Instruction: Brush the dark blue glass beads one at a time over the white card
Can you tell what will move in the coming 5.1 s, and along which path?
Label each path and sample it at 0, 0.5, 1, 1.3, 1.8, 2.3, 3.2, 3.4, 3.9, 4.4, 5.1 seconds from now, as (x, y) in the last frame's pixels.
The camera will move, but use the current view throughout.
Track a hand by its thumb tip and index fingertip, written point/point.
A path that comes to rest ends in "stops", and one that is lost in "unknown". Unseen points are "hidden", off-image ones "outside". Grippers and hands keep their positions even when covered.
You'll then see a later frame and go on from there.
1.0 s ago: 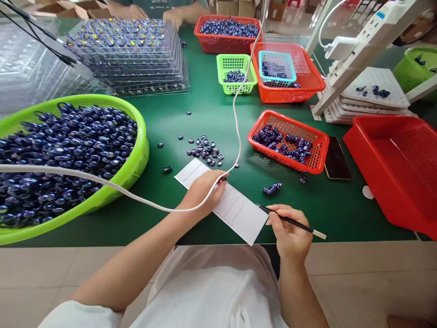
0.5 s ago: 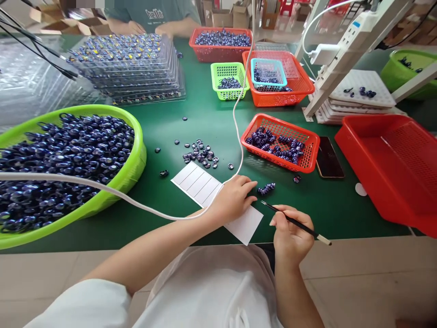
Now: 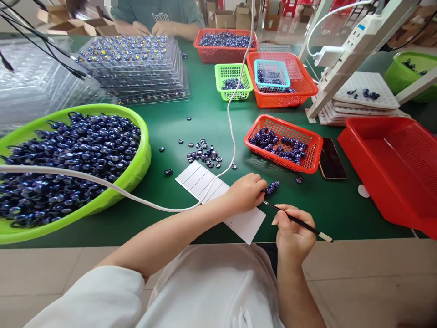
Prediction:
thin black brush-like tool with pale end: (298, 221) (293, 215) (269, 202) (268, 200) (270, 201) (268, 202) (280, 212) (280, 213) (278, 211) (281, 211) (288, 211)
dark blue glass bead: (264, 191) (236, 198) (231, 207) (231, 207) (230, 206) (229, 206) (233, 209) (238, 214) hidden hidden hidden
left hand: (262, 193)/(263, 191) (235, 200)/(243, 199) (229, 215)/(239, 213) (229, 215)/(239, 211) (229, 214)/(239, 212) (229, 214)/(239, 213) (232, 211)/(238, 208) (237, 214)/(242, 216) (238, 226)/(242, 225) (241, 225)/(244, 225) (249, 203)/(252, 203)
right hand: (281, 212)/(288, 214) (276, 209)/(284, 209) (252, 200)/(257, 202) (252, 200)/(257, 201) (253, 201)/(259, 202) (252, 201)/(256, 203) (262, 207)/(267, 209) (263, 210)/(265, 211) (262, 208)/(263, 209) (265, 208)/(269, 210) (273, 206)/(280, 208)

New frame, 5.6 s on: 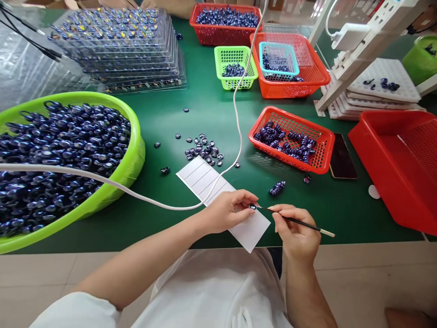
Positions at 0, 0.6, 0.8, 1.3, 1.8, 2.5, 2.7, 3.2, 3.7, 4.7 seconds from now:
thin black brush-like tool with pale end: (297, 221) (293, 223) (293, 224) (292, 224) (290, 225) (289, 234) (294, 235) (290, 229) (311, 227) (316, 226)
dark blue glass bead: (253, 207) (251, 210) (251, 210) (251, 210) (251, 211) (252, 209) (251, 209) (252, 209) (215, 163) hidden
left hand: (254, 213)/(258, 203) (249, 215)/(259, 202) (249, 215)/(260, 202) (249, 215)/(260, 202) (249, 216)/(260, 202) (248, 214)/(261, 205) (248, 214)/(261, 205) (249, 215)/(263, 206) (218, 180)/(224, 165) (266, 190)/(271, 194)
right hand: (275, 215)/(281, 216) (270, 218)/(274, 218) (268, 218)/(273, 218) (268, 218)/(273, 218) (266, 220)/(271, 219) (265, 224)/(267, 226) (269, 225)/(273, 226) (266, 220)/(268, 219) (288, 215)/(297, 218) (298, 214)/(305, 218)

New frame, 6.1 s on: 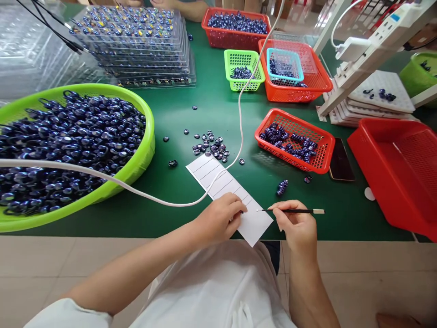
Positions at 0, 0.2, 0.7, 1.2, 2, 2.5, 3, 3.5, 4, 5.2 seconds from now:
thin black brush-like tool with pale end: (293, 210) (298, 215) (299, 217) (300, 215) (300, 216) (294, 219) (291, 219) (291, 219) (291, 221) (284, 227)
dark blue glass bead: (242, 211) (248, 204) (254, 201) stops
left hand: (238, 213)/(248, 213) (243, 207)/(252, 206) (250, 202)/(262, 201) (256, 202)/(261, 200) (259, 206)/(259, 201) (255, 205)/(261, 198) stops
right hand: (275, 209)/(279, 210) (279, 210)/(288, 212) (279, 211)/(286, 212) (282, 209)/(290, 211) (282, 208)/(290, 210) (273, 211)/(277, 211) (270, 212)/(274, 210) (269, 212)/(273, 211) (269, 213)/(273, 211) (265, 216)/(265, 215)

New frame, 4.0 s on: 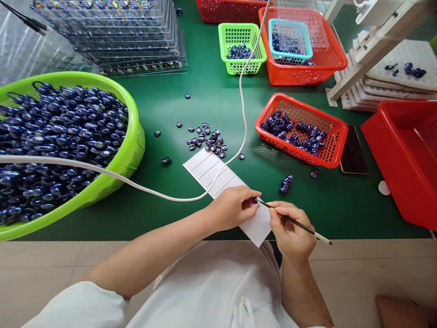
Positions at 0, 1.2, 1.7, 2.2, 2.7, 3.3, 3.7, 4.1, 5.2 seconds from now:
thin black brush-like tool with pale end: (296, 222) (288, 229) (291, 222) (294, 220) (290, 221) (315, 219) (317, 221) (336, 230) (318, 217)
short stacked row of dark blue beads: (286, 184) (286, 184) (286, 184) (286, 184) (286, 184) (286, 184) (286, 184) (287, 185) (300, 192)
dark blue glass bead: (255, 200) (255, 199) (254, 200) (254, 200) (254, 199) (258, 203) (211, 145) hidden hidden
left hand: (257, 204)/(263, 197) (256, 203)/(262, 197) (255, 204)/(262, 198) (256, 204)/(262, 198) (256, 204)/(262, 197) (266, 215)/(267, 200) (212, 166)/(213, 144) (284, 202)/(279, 191) (257, 189)/(257, 187)
right hand: (271, 213)/(276, 211) (267, 216)/(267, 217) (268, 213)/(270, 212) (270, 212)/(274, 213) (269, 213)/(271, 211) (297, 208)/(303, 209) (298, 210)/(304, 212) (322, 216)/(328, 220) (301, 207)/(306, 209)

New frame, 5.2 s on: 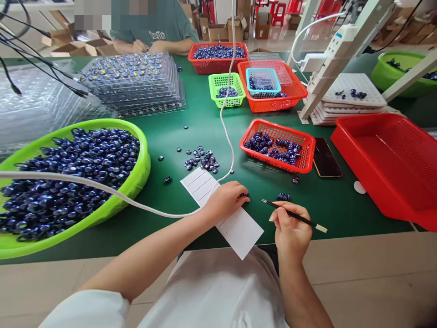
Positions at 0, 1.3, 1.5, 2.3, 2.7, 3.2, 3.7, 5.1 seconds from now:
thin black brush-like tool with pale end: (295, 215) (262, 210) (262, 209) (264, 209) (280, 213) (288, 213) stops
dark blue glass bead: (244, 195) hidden hidden hidden (229, 216) (244, 204) stops
left hand: (246, 199)/(246, 196) (221, 209)/(230, 212) (216, 230)/(232, 225) (218, 228)/(233, 223) (230, 217)/(232, 216) (249, 209)/(247, 206) (247, 207)/(239, 207) (244, 204)/(250, 204)
right hand: (280, 208)/(285, 209) (247, 212)/(250, 212) (246, 212)/(250, 213) (248, 211)/(252, 213) (264, 209)/(270, 211) (272, 208)/(279, 209) stops

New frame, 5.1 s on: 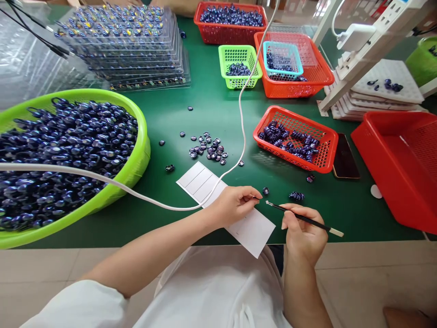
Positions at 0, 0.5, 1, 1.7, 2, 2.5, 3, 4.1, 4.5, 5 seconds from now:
thin black brush-like tool with pale end: (305, 218) (301, 222) (297, 224) (293, 227) (293, 229) (292, 225) (301, 225) (308, 223) (283, 221) (274, 214)
dark blue glass bead: (256, 200) (258, 202) (258, 203) (257, 202) (257, 202) (256, 203) (227, 172) (224, 175) stops
dark blue glass bead: (266, 191) (266, 191) (266, 191) (266, 191) (266, 191) (266, 191) (266, 191) (264, 196) (242, 218) hidden
left hand: (256, 202)/(262, 201) (259, 207)/(262, 199) (259, 208)/(262, 200) (259, 208)/(262, 200) (259, 207)/(261, 200) (258, 208)/(262, 202) (228, 183)/(237, 174) (263, 194)/(264, 197) (241, 217)/(244, 219) (236, 221)/(242, 222)
right hand: (287, 210)/(294, 212) (280, 213)/(286, 214) (273, 215)/(276, 213) (270, 217)/(273, 214) (271, 218)/(273, 216) (270, 216)/(272, 214) (280, 215)/(284, 214) (289, 212)/(295, 213) (265, 219)/(265, 216) (258, 217)/(258, 218)

